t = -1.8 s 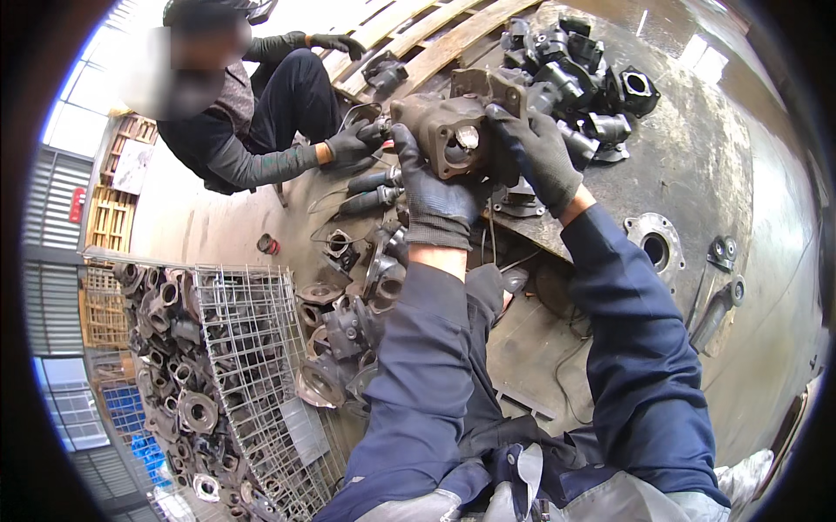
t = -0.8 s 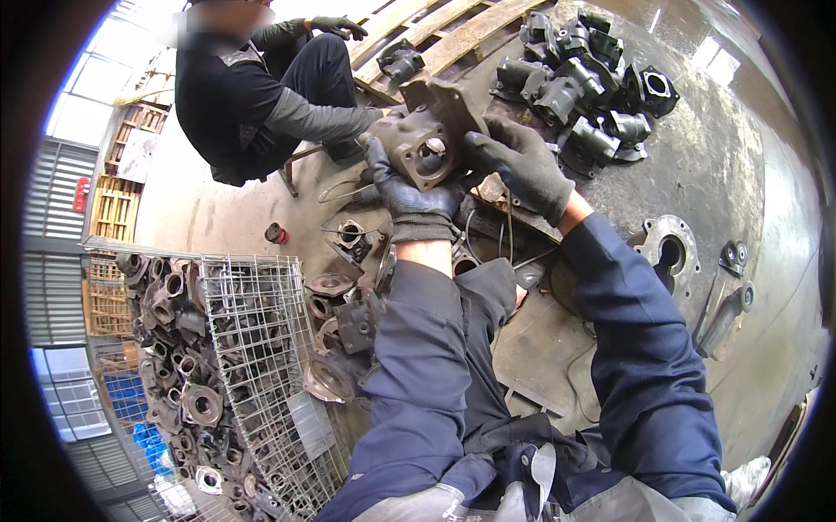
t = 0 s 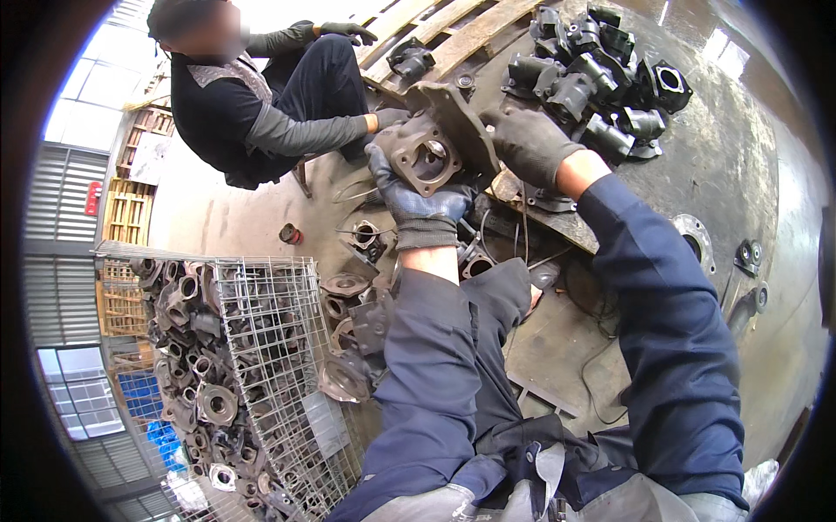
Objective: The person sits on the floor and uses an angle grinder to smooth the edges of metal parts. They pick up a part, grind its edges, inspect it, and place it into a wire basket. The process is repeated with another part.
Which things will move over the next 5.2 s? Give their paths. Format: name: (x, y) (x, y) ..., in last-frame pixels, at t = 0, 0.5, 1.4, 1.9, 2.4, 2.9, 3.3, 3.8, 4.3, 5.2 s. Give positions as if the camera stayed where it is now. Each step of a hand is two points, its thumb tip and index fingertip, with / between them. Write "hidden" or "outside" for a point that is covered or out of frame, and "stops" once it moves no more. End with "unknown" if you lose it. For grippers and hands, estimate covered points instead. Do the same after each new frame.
cast metal housing with round flange: (436, 140) (429, 142) (429, 144) (442, 143) (451, 145) (454, 148) (465, 156) (484, 152) (493, 144) (506, 145)
left hand: (370, 146)/(408, 114) (355, 155)/(395, 113) (362, 128)/(399, 113) (383, 122)/(422, 109) (394, 117)/(431, 110) (400, 121)/(440, 114) (413, 123)/(449, 118) (425, 121)/(466, 112) (423, 122)/(464, 108) (433, 122)/(478, 113)
right hand: (499, 143)/(480, 141) (474, 135)/(458, 117) (466, 153)/(465, 143) (475, 151)/(474, 139) (480, 154)/(478, 142) (472, 157)/(474, 146) (479, 164)/(479, 147) (497, 165)/(504, 149) (561, 143)/(552, 142) (595, 158)/(570, 164)

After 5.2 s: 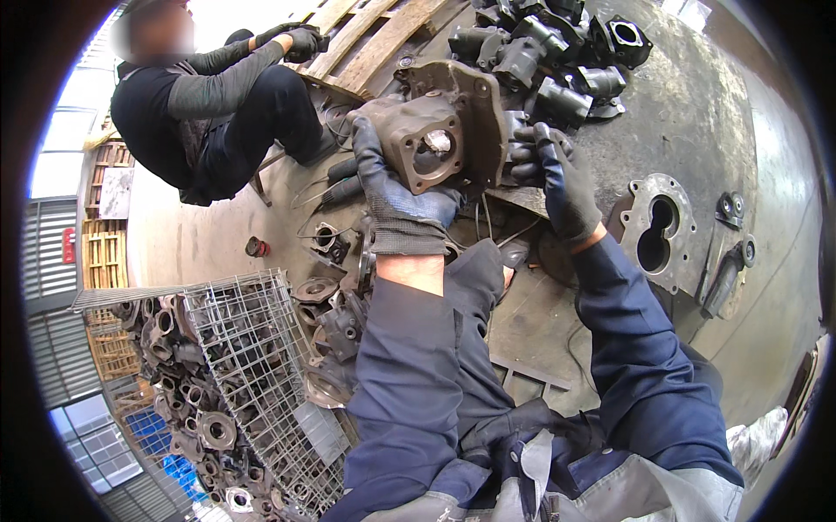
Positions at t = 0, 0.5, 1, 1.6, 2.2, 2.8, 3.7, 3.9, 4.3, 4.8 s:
cast metal housing with round flange: (438, 128) (533, 142) (644, 178) (694, 210) (695, 233) (687, 243) (534, 174) (513, 169) stops
left hand: (350, 119)/(404, 97) (455, 102)/(508, 93) (614, 123)/(645, 128) (688, 168)/(695, 175) (701, 224)/(694, 206) (691, 264)/(675, 206) (576, 191)/(528, 137) (567, 187)/(525, 131) (560, 180)/(536, 139) (572, 184)/(530, 133)
right hand: (544, 126)/(518, 136) (595, 166)/(578, 167) (675, 225)/(656, 212) (717, 252)/(707, 223) (711, 262)/(698, 249) (712, 302)/(696, 271) (529, 146)/(518, 135) (528, 232)/(497, 162) (554, 242)/(498, 177) (553, 221)/(492, 164)

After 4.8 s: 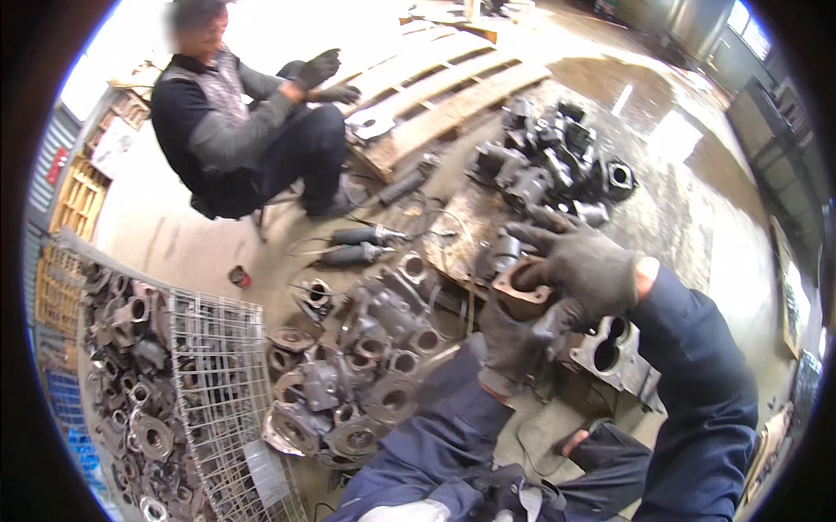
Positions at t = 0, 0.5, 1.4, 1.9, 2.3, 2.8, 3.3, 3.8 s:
cast metal housing with round flange: (533, 287) (533, 287) (536, 286) (541, 284) (581, 303) (614, 338) (634, 364) (631, 369)
left hand: (570, 301)/(550, 264) (569, 301)/(541, 259) (576, 297)/(551, 260) (581, 303)/(554, 261) (569, 299)/(567, 273) (592, 313)/(597, 303) (630, 334)/(634, 331) (631, 353)/(622, 350)
right hand: (551, 323)/(519, 279) (555, 341)/(523, 274) (547, 333)/(533, 271) (549, 344)/(536, 290) (662, 290)/(662, 249) (653, 354)/(636, 346) (662, 375)/(646, 367) (645, 370)/(638, 366)

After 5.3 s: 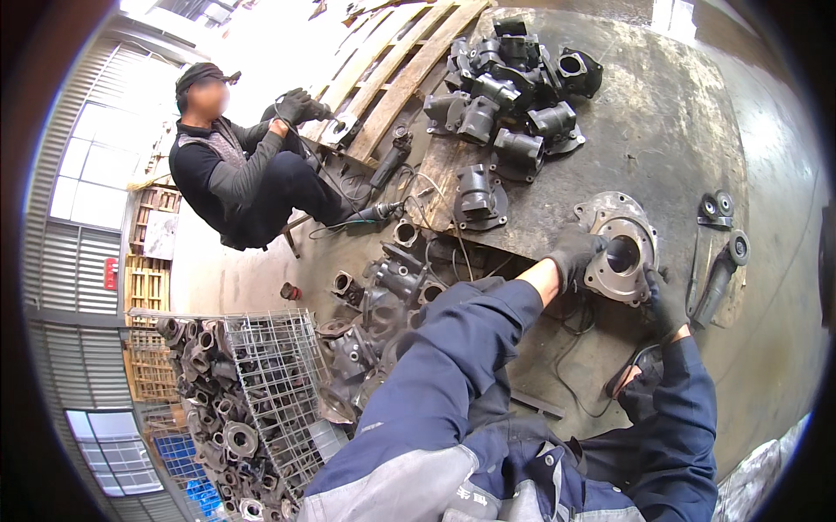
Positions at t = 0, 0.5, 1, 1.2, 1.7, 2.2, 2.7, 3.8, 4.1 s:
left hand: (606, 238)/(603, 235) (601, 231)/(592, 237) (598, 232)/(596, 233) (592, 236)/(589, 237) (596, 234)/(592, 236) (607, 234)/(588, 234) (615, 224)/(594, 220) stops

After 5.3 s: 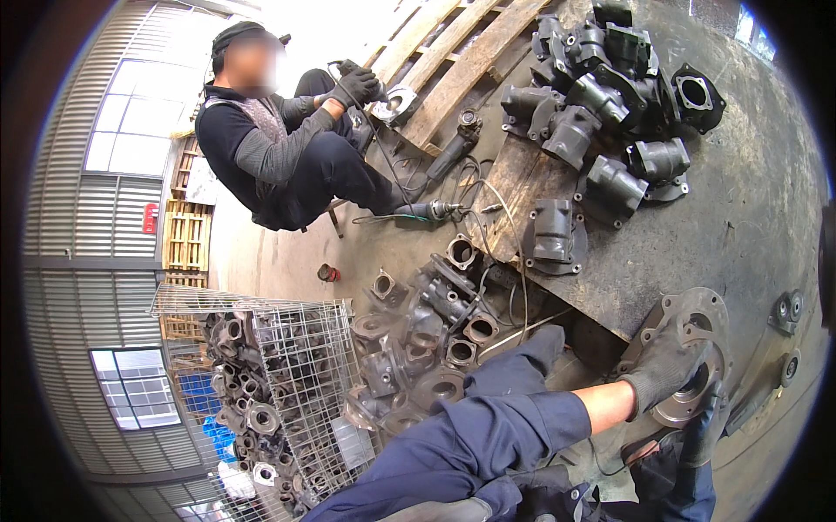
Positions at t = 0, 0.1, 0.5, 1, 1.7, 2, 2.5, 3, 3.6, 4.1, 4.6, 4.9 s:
left hand: (702, 345)/(684, 316) (702, 346)/(682, 316) (700, 345)/(682, 313) (702, 345)/(682, 314) (702, 345)/(680, 315) (701, 345)/(679, 316) (702, 346)/(681, 316) (701, 344)/(680, 316) (700, 344)/(679, 320) (694, 344)/(681, 327) (682, 339)/(671, 330) (684, 343)/(671, 335)

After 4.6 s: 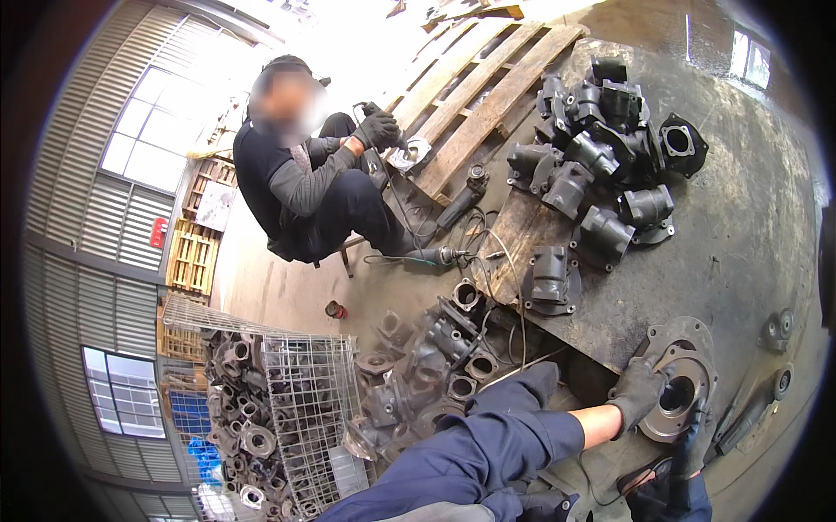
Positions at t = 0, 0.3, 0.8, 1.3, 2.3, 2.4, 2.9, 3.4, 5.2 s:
left hand: (668, 364)/(658, 359) (670, 368)/(659, 362) (672, 368)/(658, 363) (671, 373)/(659, 368) (656, 376)/(650, 374) (653, 378)/(644, 381) (649, 376)/(650, 371) (640, 376)/(632, 371) (660, 361)/(660, 350)
right hand: (703, 400)/(692, 402) (703, 401)/(691, 399) (700, 403)/(693, 403) (702, 405)/(689, 408) (704, 392)/(700, 377) (693, 394)/(692, 380) (698, 394)/(693, 387) (687, 403)/(685, 394) (741, 403)/(759, 409)

